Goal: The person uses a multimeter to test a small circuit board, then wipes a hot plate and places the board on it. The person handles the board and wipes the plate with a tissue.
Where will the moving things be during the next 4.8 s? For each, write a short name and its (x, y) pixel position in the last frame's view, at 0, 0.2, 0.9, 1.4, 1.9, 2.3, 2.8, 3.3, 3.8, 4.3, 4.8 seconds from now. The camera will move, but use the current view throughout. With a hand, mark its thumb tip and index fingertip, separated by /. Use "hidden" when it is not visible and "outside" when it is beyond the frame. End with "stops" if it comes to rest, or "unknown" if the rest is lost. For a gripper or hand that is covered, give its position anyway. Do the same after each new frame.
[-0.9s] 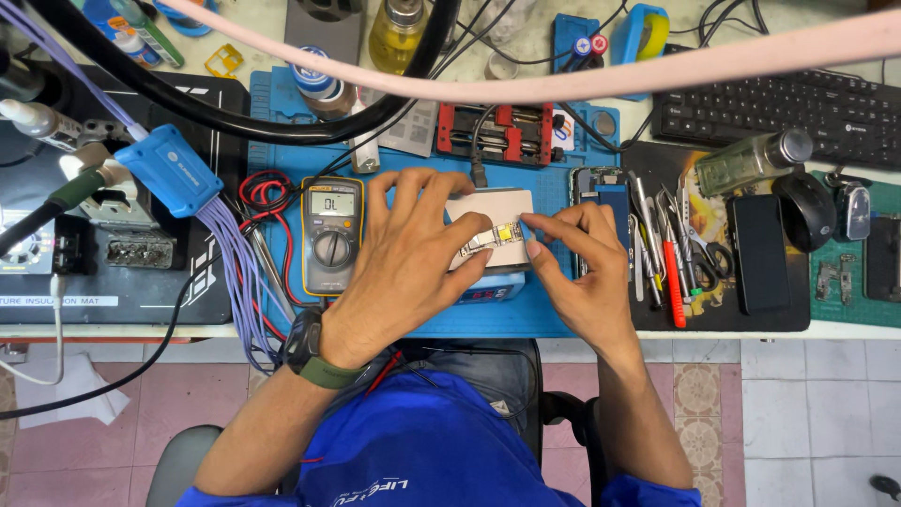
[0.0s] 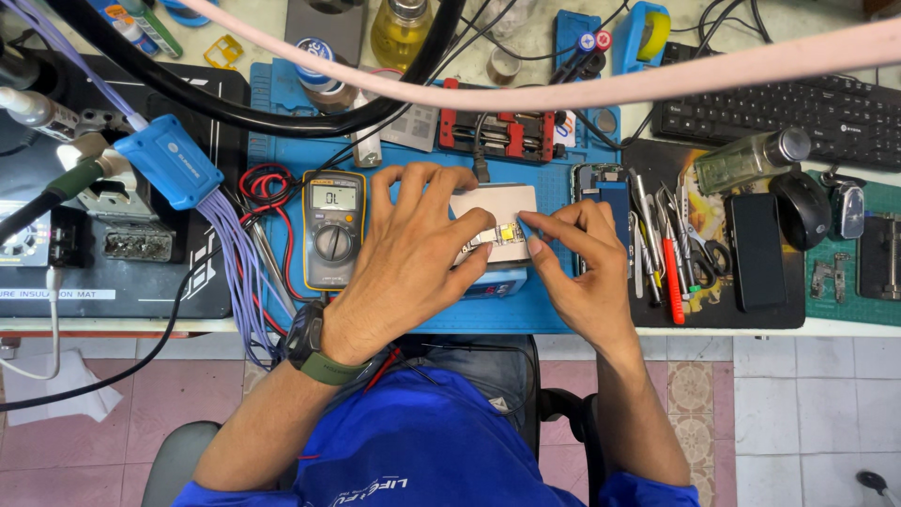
small squeeze bottle of amber flux: (366, 141) (366, 141) (366, 141) (366, 141) (366, 141) (366, 141) (366, 141) (366, 141) (368, 145) (558, 129) (596, 287)
left hand: (485, 255)/(482, 226) (483, 255)/(483, 227) (482, 252)/(483, 223) (439, 239)/(458, 220) (438, 239)/(458, 214) (480, 259)/(483, 231) (483, 255)/(481, 226) (357, 272)/(361, 258) (338, 323)/(337, 311) (395, 305)/(397, 295) (463, 311)/(416, 247)
right hand: (529, 247)/(524, 215) (530, 246)/(525, 214) (534, 248)/(534, 213) (498, 268)/(497, 243) (518, 264)/(521, 240) (552, 284)/(557, 265) (546, 293)/(550, 278) (553, 192)/(549, 170) (351, 145)/(383, 135) (568, 128)/(575, 129) (595, 298)/(605, 274)

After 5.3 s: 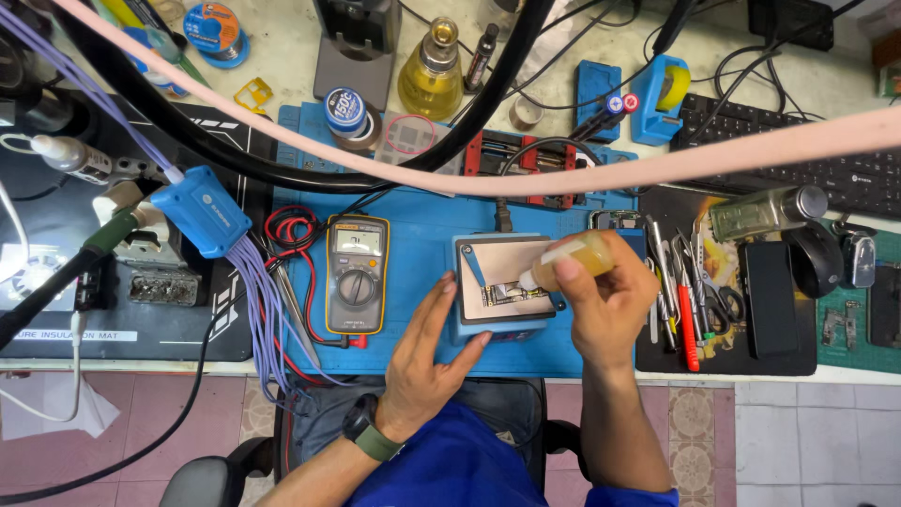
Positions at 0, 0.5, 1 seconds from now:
small squeeze bottle of amber flux: (569, 262) (542, 263) (538, 262)
right hand: (565, 266)/(562, 255) (526, 263)/(532, 262) (520, 261)/(526, 261)

